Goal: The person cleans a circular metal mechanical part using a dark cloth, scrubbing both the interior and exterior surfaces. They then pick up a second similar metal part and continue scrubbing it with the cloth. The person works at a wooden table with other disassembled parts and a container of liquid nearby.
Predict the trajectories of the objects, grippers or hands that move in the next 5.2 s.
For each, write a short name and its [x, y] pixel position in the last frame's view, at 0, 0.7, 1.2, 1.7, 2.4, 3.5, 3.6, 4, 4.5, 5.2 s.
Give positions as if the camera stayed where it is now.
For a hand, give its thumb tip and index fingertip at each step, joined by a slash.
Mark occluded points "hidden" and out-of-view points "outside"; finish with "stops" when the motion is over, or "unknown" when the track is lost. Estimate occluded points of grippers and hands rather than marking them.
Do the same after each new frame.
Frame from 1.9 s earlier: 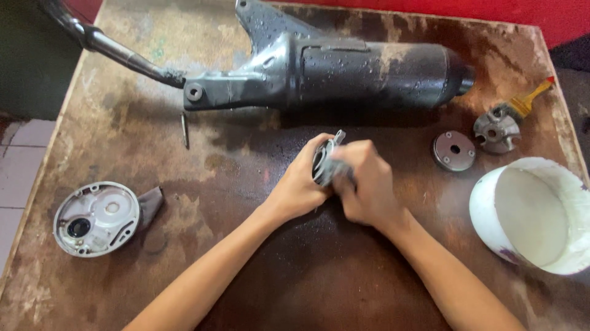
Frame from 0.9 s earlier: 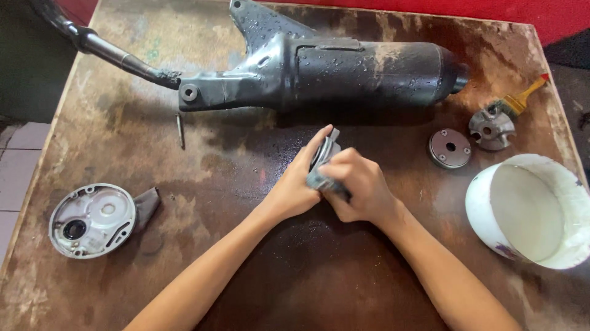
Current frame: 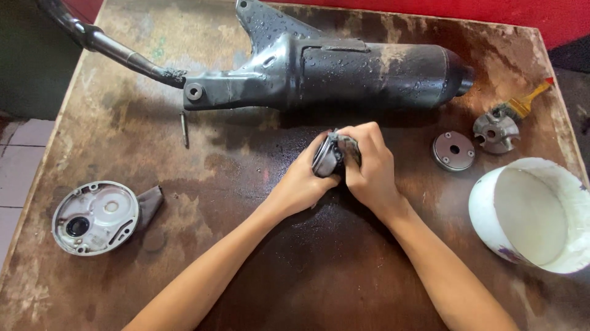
dark gray scrubbing cloth: [349, 148] [337, 181] [335, 176] [337, 170] [348, 172] [359, 160] [358, 160] [336, 180] [331, 179] [339, 166]
left hand: [337, 179]/[331, 131] [331, 179]/[334, 131] [331, 179]/[331, 128] [327, 185]/[334, 133] [332, 189]/[337, 138] [335, 188]/[334, 137] [331, 189]/[335, 138] [324, 182]/[330, 133] [332, 191]/[331, 135] [329, 184]/[329, 133]
right hand: [338, 158]/[334, 148] [335, 165]/[337, 155] [331, 165]/[332, 154] [331, 169]/[331, 160] [331, 169]/[346, 150] [336, 165]/[340, 155] [339, 165]/[342, 154] [334, 179]/[323, 173] [320, 189]/[331, 164] [332, 174]/[342, 152]

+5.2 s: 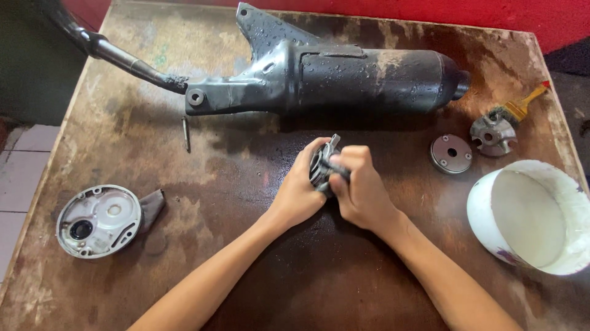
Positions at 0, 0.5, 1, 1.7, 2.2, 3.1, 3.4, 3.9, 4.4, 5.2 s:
round metal housing with two mounting tabs: [324, 165] [327, 167] [326, 162] [318, 153] [319, 162] [327, 172] [325, 171] [325, 174] [313, 164] [309, 163]
dark gray scrubbing cloth: [336, 170] [346, 165] [338, 179] [356, 159] [342, 165] [345, 146] [339, 155] [336, 145] [327, 165] [331, 172]
left hand: [327, 188]/[327, 138] [334, 192]/[329, 142] [334, 194]/[326, 137] [326, 164]/[326, 146] [312, 151]/[323, 134] [316, 150]/[334, 143] [313, 145]/[333, 143] [315, 150]/[334, 147] [290, 146]/[313, 140] [285, 144]/[310, 141]
right hand: [330, 178]/[339, 156] [333, 168]/[340, 158] [328, 176]/[336, 165] [342, 162]/[351, 153] [336, 166]/[343, 154] [334, 154]/[349, 143] [323, 162]/[335, 155] [328, 163]/[330, 158] [322, 170]/[328, 164] [321, 174]/[328, 167]

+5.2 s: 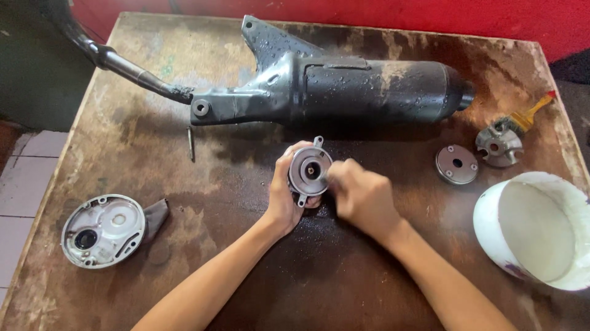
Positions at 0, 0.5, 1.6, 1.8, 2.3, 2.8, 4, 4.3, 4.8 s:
round metal housing with two mounting tabs: [311, 171] [318, 169] [329, 185] [327, 185] [315, 173] [311, 170] [322, 176] stops
dark gray scrubbing cloth: [333, 180] [316, 192] [340, 153] [345, 169] [342, 168] [324, 189] [324, 186] [323, 192] [339, 193]
left hand: [287, 152]/[312, 149] [295, 151]/[320, 151] [317, 159]/[333, 159] [315, 160]/[331, 160] [295, 154]/[313, 147] [290, 151]/[309, 144] [307, 160]/[320, 159] [309, 165]/[323, 163] [312, 161]/[325, 159]
right hand: [323, 182]/[331, 175] [320, 192]/[321, 184] [335, 163]/[340, 160] [342, 165]/[348, 158] [333, 176]/[337, 170] [323, 191]/[324, 183] [320, 191]/[324, 185] [320, 195]/[325, 188] [325, 187]/[333, 175]

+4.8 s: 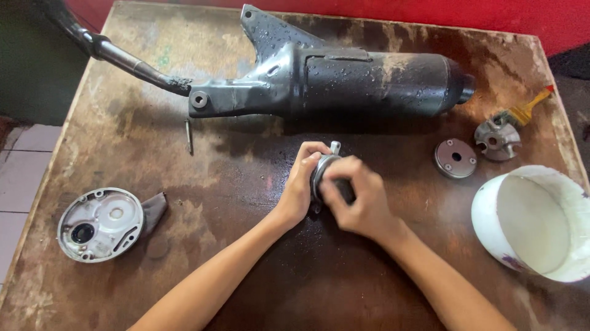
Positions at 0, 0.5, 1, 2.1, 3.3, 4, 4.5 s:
dark gray scrubbing cloth: [342, 188] [344, 187] [350, 177] [331, 172] [340, 166] [325, 196] [335, 183]
right hand: [327, 181]/[335, 169] [325, 180]/[334, 176] [333, 171]/[339, 168] [329, 185]/[332, 159] [325, 177]/[330, 163] [325, 192]/[331, 184] [331, 179]/[338, 169]

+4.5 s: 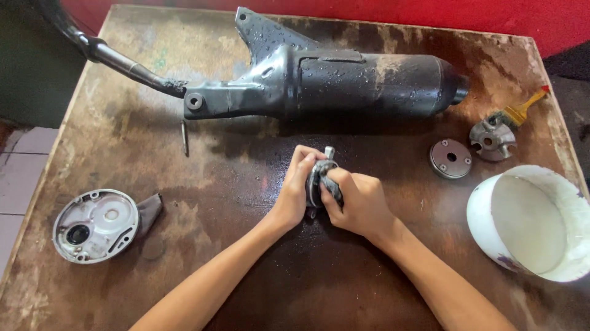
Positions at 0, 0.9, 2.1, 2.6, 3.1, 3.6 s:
round metal housing with two mounting tabs: [319, 183] [308, 172] [301, 169] [307, 167] [321, 179] [321, 183]
dark gray scrubbing cloth: [330, 185] [346, 173] [334, 198] [340, 182] [330, 197] [346, 174]
left hand: [308, 157]/[320, 161] [285, 150]/[312, 144] [279, 146]/[310, 148] [285, 145]/[313, 150] [308, 158]/[331, 158] [308, 157]/[330, 158]
right hand: [327, 180]/[333, 170] [324, 178]/[335, 172] [328, 182]/[333, 178] [324, 184]/[330, 180] [307, 197]/[317, 191] [326, 173]/[336, 171]

